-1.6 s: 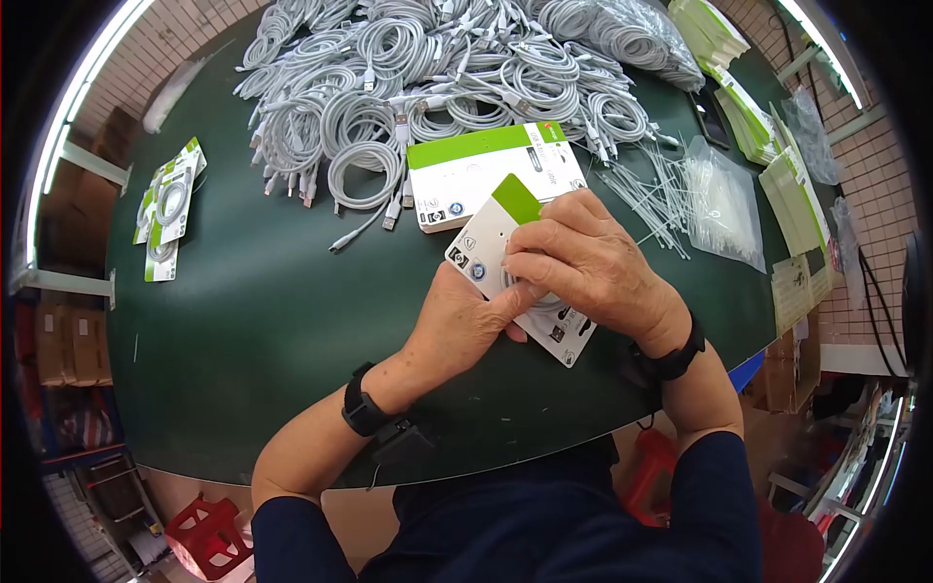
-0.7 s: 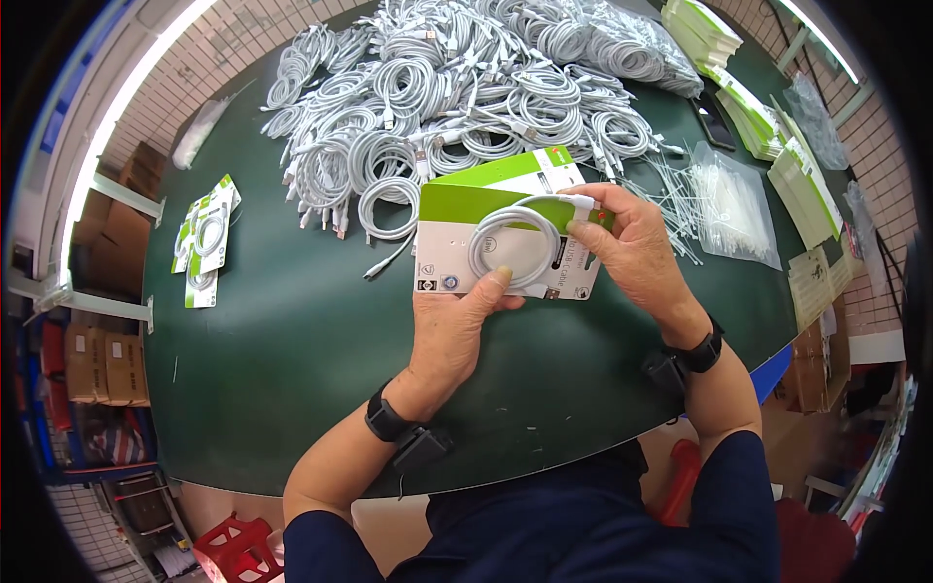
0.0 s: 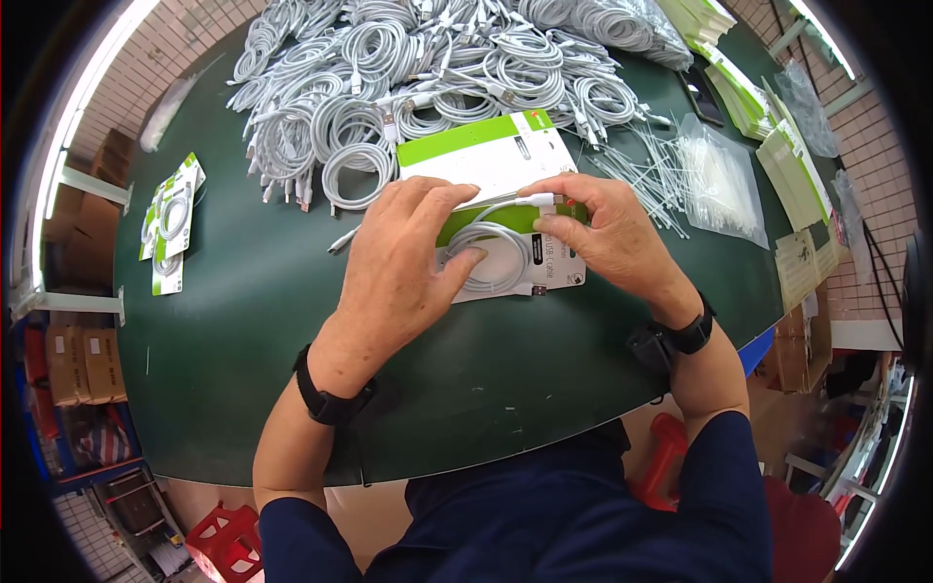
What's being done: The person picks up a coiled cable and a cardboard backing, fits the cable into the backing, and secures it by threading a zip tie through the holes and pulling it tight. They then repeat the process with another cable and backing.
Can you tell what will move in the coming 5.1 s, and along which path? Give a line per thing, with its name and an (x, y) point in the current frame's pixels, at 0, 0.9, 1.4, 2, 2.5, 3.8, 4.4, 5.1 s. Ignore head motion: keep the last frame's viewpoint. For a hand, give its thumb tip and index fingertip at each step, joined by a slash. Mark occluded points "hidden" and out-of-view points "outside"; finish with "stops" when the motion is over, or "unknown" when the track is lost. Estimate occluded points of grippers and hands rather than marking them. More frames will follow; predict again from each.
green and white cardboard backing: (499, 251) (495, 263) (488, 260) (489, 255) (490, 260) (508, 246) (540, 285) (554, 297)
coiled white USB cable: (487, 258) (487, 271) (483, 271) (481, 267) (484, 269) (486, 263) (526, 298) (542, 310)
white zip tie: hidden hidden hidden hidden hidden hidden (632, 135) (572, 222)
left hand: (465, 251)/(465, 192) (478, 254)/(480, 237) (461, 260)/(463, 250) (455, 265)/(454, 251) (470, 257)/(464, 249) (463, 252)/(466, 240) (492, 295)/(497, 285) (508, 311)/(515, 300)
right hand: (542, 222)/(526, 194) (546, 242)/(524, 206) (528, 251)/(532, 225) (528, 244)/(535, 226) (523, 245)/(532, 227) (630, 172)/(631, 163) (636, 137)/(641, 139) (565, 178)/(559, 167)

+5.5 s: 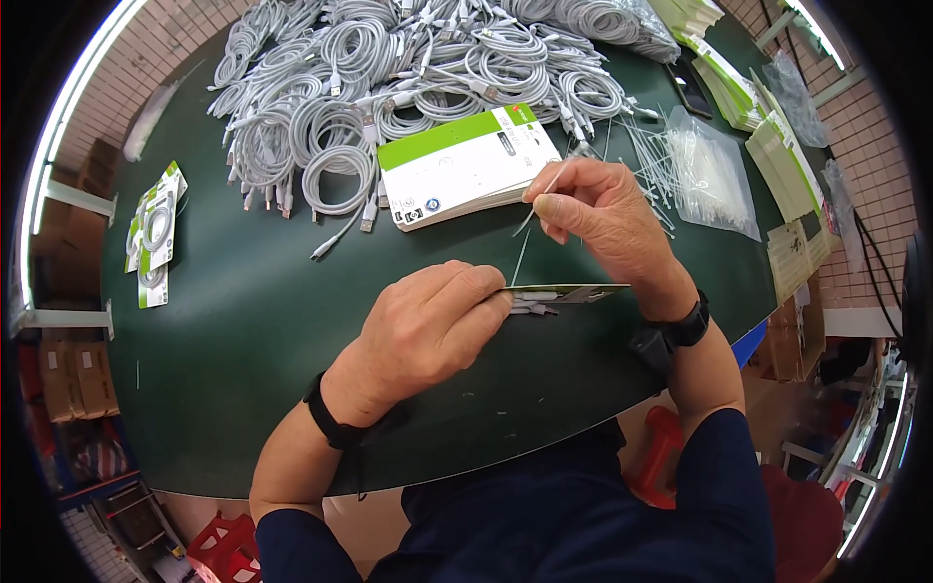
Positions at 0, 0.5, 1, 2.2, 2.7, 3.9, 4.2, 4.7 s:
green and white cardboard backing: (534, 293) (539, 290) (540, 289) (537, 287) (515, 292) (484, 301) (487, 298) (498, 306)
coiled white USB cable: (528, 305) (528, 301) (526, 304) (532, 303) (497, 307) (479, 302) (481, 302) (488, 306)
white zip tie: (539, 201) (521, 204) (510, 221) (518, 301) (493, 253) (488, 239) (487, 235) (494, 226)
left hand: (493, 310)/(500, 295) (492, 306)/(502, 295) (487, 306)/(499, 297) (491, 305)/(499, 299) (472, 293)/(477, 276) (465, 276)/(469, 260) (465, 278)/(469, 262) (470, 285)/(474, 269)
right hand: (536, 207)/(531, 202) (510, 209)/(518, 218) (499, 225)/(511, 236) (506, 271)/(493, 276) (532, 215)/(514, 202) (488, 271)/(476, 242) (494, 270)/(479, 238) (484, 244)/(491, 232)

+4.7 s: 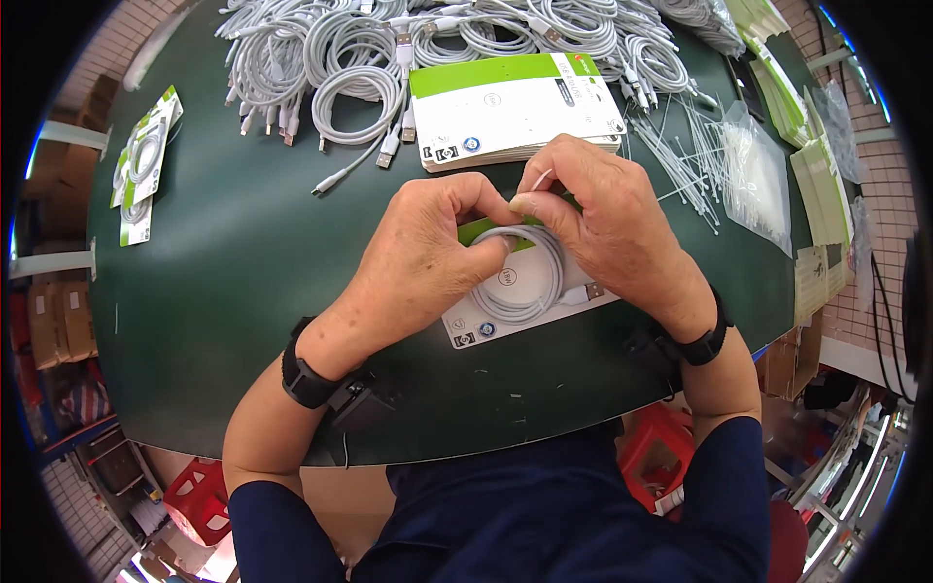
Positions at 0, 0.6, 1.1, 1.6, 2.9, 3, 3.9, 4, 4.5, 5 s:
green and white cardboard backing: (528, 274) (533, 281) (534, 272) (532, 272) (528, 263) (529, 264) (529, 265) (527, 268) (533, 269) (573, 281)
coiled white USB cable: (516, 273) (521, 282) (521, 277) (520, 278) (515, 269) (516, 270) (514, 271) (513, 274) (517, 278) (524, 298)
white zip tie: (538, 182) (524, 198) (507, 171) (548, 250) (553, 252) (553, 253) (544, 240) (540, 242) (536, 248) (530, 264)
left hand: (499, 245)/(505, 228) (502, 257)/(516, 242) (509, 250)/(518, 231) (508, 247)/(524, 225) (485, 240)/(521, 216) (489, 239)/(522, 215) (489, 242)/(521, 219) (490, 244)/(522, 221) (503, 251)/(530, 229) (492, 267)/(536, 243)
right hand: (524, 201)/(534, 189) (514, 188)/(528, 177) (514, 200)/(522, 176) (540, 252)/(513, 229) (558, 255)/(573, 265) (556, 253)/(576, 260) (550, 250)/(570, 254) (549, 256)/(566, 259) (550, 265)/(544, 267) (562, 241)/(547, 187)

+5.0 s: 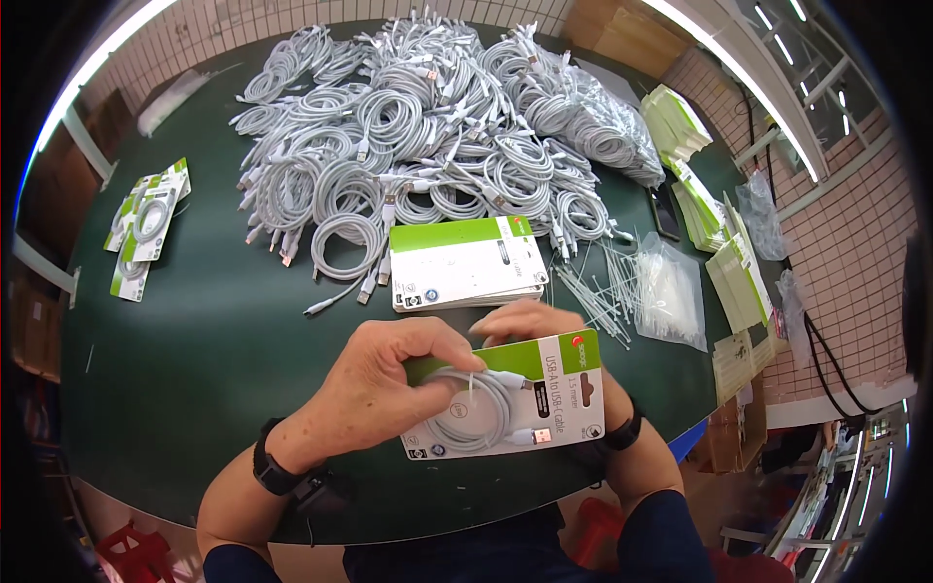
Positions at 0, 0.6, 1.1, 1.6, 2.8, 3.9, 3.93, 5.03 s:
green and white cardboard backing: (503, 396) (497, 401) (496, 422) (499, 415) (475, 357) (439, 329) (439, 330) (469, 343)
coiled white USB cable: (466, 410) (467, 409) (469, 424) (485, 426) (471, 364) (421, 332) (422, 333) (469, 343)
white zip tie: (471, 385) (474, 386) (486, 362) (479, 362) (451, 316) hidden hidden hidden
left hand: (443, 388)/(475, 370) (448, 388)/(474, 371) (446, 408)/(485, 390) (469, 430)/(493, 399) (449, 372)/(461, 352) (413, 307)/(403, 235) (414, 311)/(407, 237) (460, 334)/(460, 309)
right hand: (496, 368)/(485, 327) (488, 403)/(480, 373) (497, 352)/(493, 347) (499, 343)/(490, 344) (494, 363)/(492, 342) (490, 359)/(481, 299) (491, 359)/(482, 296) (487, 329)/(498, 311)

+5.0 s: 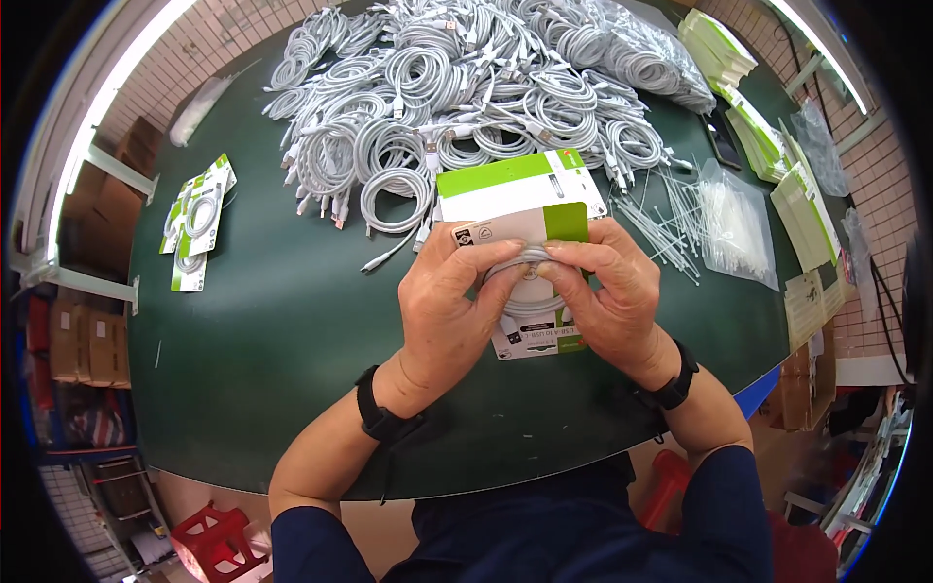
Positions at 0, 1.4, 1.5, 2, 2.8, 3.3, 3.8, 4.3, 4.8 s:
green and white cardboard backing: (528, 281) (521, 295) (520, 296) (524, 297) stops
left hand: (519, 273)/(515, 247) (509, 273)/(507, 249) (498, 276)/(500, 248) (504, 276)/(494, 252) (504, 284)/(496, 259) (521, 279)/(508, 256) (500, 290)/(506, 252) (519, 274)/(516, 241) (519, 264)/(522, 247)
right hand: (546, 265)/(553, 245) (536, 277)/(546, 257) (533, 277)/(546, 257) (538, 275)/(547, 258) (534, 279)/(542, 260) (544, 278)/(552, 260) (544, 277)/(550, 259) (552, 271)/(560, 253) (548, 270)/(556, 254)

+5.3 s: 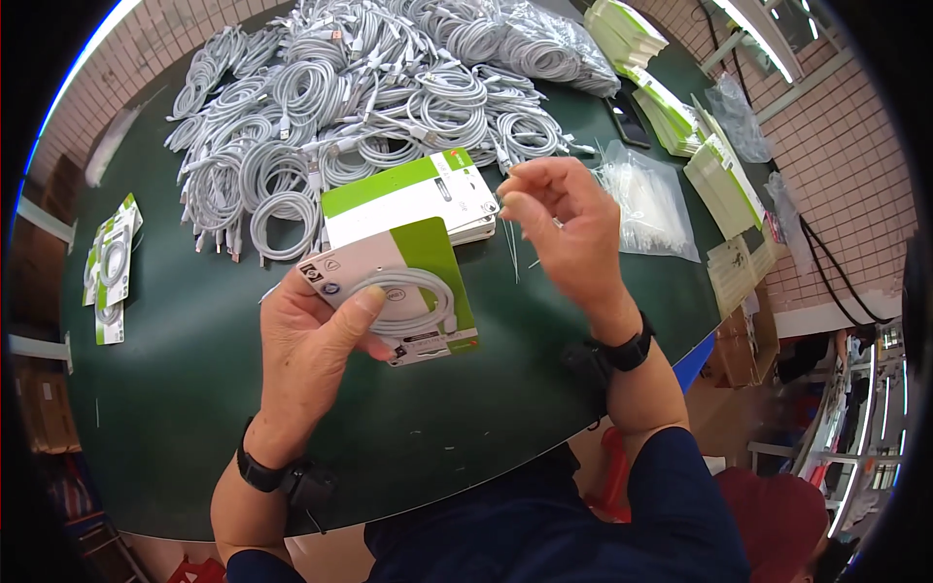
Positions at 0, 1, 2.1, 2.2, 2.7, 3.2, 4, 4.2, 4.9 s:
green and white cardboard backing: (394, 291) (329, 251) (370, 260) (371, 262) (376, 267) (375, 267) (373, 268) (373, 274) (467, 379)
coiled white USB cable: (401, 302) (339, 271) hidden hidden hidden hidden hidden hidden hidden
white zip tie: hidden (556, 201) (527, 235) (534, 262) (503, 313) (490, 320) (461, 312) (451, 321) (481, 337)
left hand: (374, 292)/(375, 260) (300, 281)/(292, 249) (389, 302)/(366, 283) (393, 304)/(368, 287) (398, 314)/(377, 303) unknown
right hand: (505, 211)/(510, 187) (551, 199)/(558, 195) (519, 236)/(513, 223) (531, 257)/(531, 240) (539, 317)/(534, 294) (522, 318)/(515, 299) (472, 334)/(484, 321) (460, 329)/(461, 323) (482, 353)/(473, 341)

